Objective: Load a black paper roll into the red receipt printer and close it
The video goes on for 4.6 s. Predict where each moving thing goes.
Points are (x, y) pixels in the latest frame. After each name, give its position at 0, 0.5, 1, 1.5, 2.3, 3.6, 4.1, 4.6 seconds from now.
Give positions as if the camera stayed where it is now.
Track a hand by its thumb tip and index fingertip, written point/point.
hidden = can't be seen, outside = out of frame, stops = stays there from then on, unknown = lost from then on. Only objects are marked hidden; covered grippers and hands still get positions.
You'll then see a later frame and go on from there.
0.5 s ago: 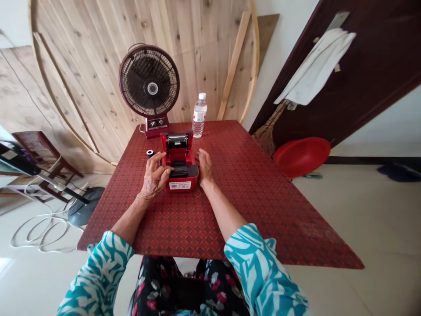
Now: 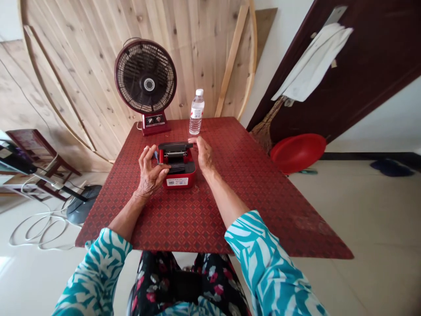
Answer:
left hand: (167, 170)/(168, 168) (170, 178)/(165, 160) (146, 164)/(143, 150) (149, 159)/(140, 153) (161, 165)/(161, 158) (162, 166)/(163, 158) (157, 160)/(157, 155) (152, 158)/(144, 150)
right hand: (199, 137)/(188, 144) (200, 154)/(189, 158) (202, 156)/(197, 151) (198, 156)/(193, 153) (195, 158)/(189, 156) stops

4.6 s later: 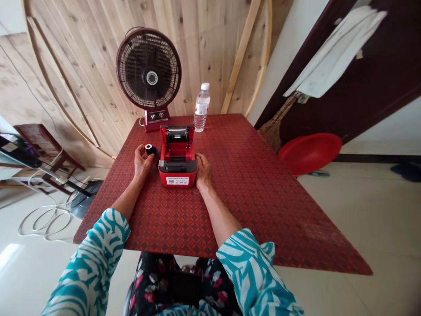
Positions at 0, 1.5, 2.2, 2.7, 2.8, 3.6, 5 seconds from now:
black paper roll: (178, 161) (166, 140) (152, 179) stops
black paper roll: (150, 150) hidden (150, 150) (137, 136) (151, 141) (173, 157) hidden
left hand: (154, 156)/(145, 148) (164, 145)/(163, 135) (145, 153)/(142, 146) (141, 135)/(140, 126) (154, 143)/(154, 130) (179, 159)/(182, 158) (159, 167)/(165, 155)

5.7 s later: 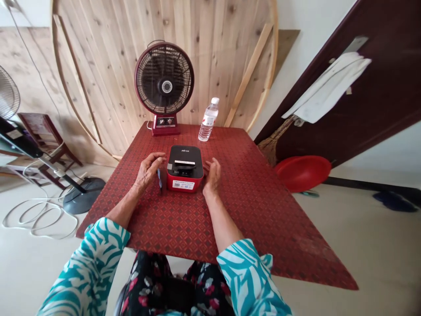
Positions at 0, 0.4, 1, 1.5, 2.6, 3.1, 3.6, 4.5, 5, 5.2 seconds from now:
black paper roll: (160, 177) (160, 177) (160, 177) (160, 177) (160, 177) (160, 177) (160, 177) (160, 177) (162, 168) (162, 170)
black paper roll: hidden hidden hidden hidden (183, 167) (185, 160) (185, 158) (161, 157) stops
left hand: (162, 160)/(165, 156) (167, 166)/(166, 156) (170, 165)/(167, 156) (169, 165)/(167, 155) (171, 160)/(168, 156) (183, 162)/(190, 163) (183, 160)/(190, 157) (161, 160)/(159, 155) (158, 165)/(153, 160) (157, 166)/(155, 162)
right hand: (212, 165)/(208, 159) (202, 165)/(197, 163) stops

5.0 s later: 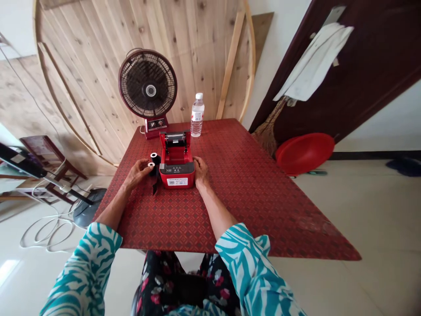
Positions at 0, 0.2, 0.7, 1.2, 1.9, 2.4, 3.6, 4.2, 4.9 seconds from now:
black paper roll: (152, 169) (152, 171) (151, 171) (175, 153) (177, 163) (175, 164) hidden hidden hidden
left hand: (152, 167)/(148, 163) (152, 168)/(150, 164) (152, 173)/(149, 168) (172, 158)/(179, 152) (173, 158)/(174, 160) (168, 168)/(171, 168) (162, 172)/(162, 160) (161, 165)/(160, 162) (163, 168)/(163, 161)
right hand: (195, 161)/(189, 158) (194, 161)/(189, 158) (194, 161)/(189, 159) (194, 161)/(189, 158) (194, 160)/(189, 158) (195, 143)/(192, 141) (198, 155)/(192, 151) (196, 156)/(190, 155) (195, 157)/(190, 156)

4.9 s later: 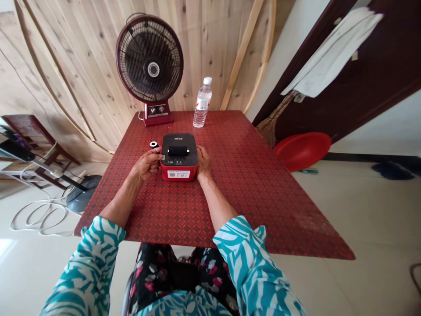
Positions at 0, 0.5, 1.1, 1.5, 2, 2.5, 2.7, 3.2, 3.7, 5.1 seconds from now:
black paper roll: hidden (177, 154) (178, 150) (178, 150) (180, 137) (150, 166) (152, 165) (147, 156) (149, 159) (149, 159)
black paper roll: (154, 146) (154, 146) (154, 146) (154, 146) (154, 146) (154, 146) (154, 146) (154, 146) (154, 146) (174, 153)
left hand: (163, 158)/(163, 150) (163, 158)/(161, 149) (175, 151)/(184, 152) (172, 151)/(179, 153) (169, 143)/(173, 135) (150, 165)/(153, 162) (150, 164)/(153, 162) (146, 160)/(145, 152) (147, 151)/(145, 144) (176, 152)/(181, 153)

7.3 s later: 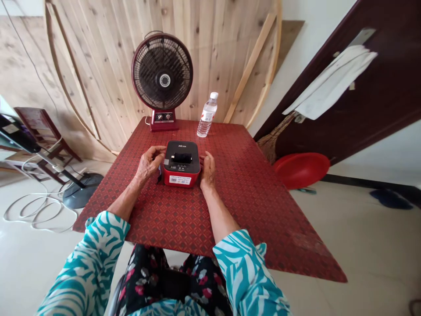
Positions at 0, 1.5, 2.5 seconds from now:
black paper roll: hidden (182, 162) (181, 152)
left hand: (163, 154)/(166, 149) (167, 163)/(167, 150) (174, 154)/(184, 155)
right hand: (208, 156)/(204, 152) (204, 157)/(197, 156) (199, 158)/(194, 156)

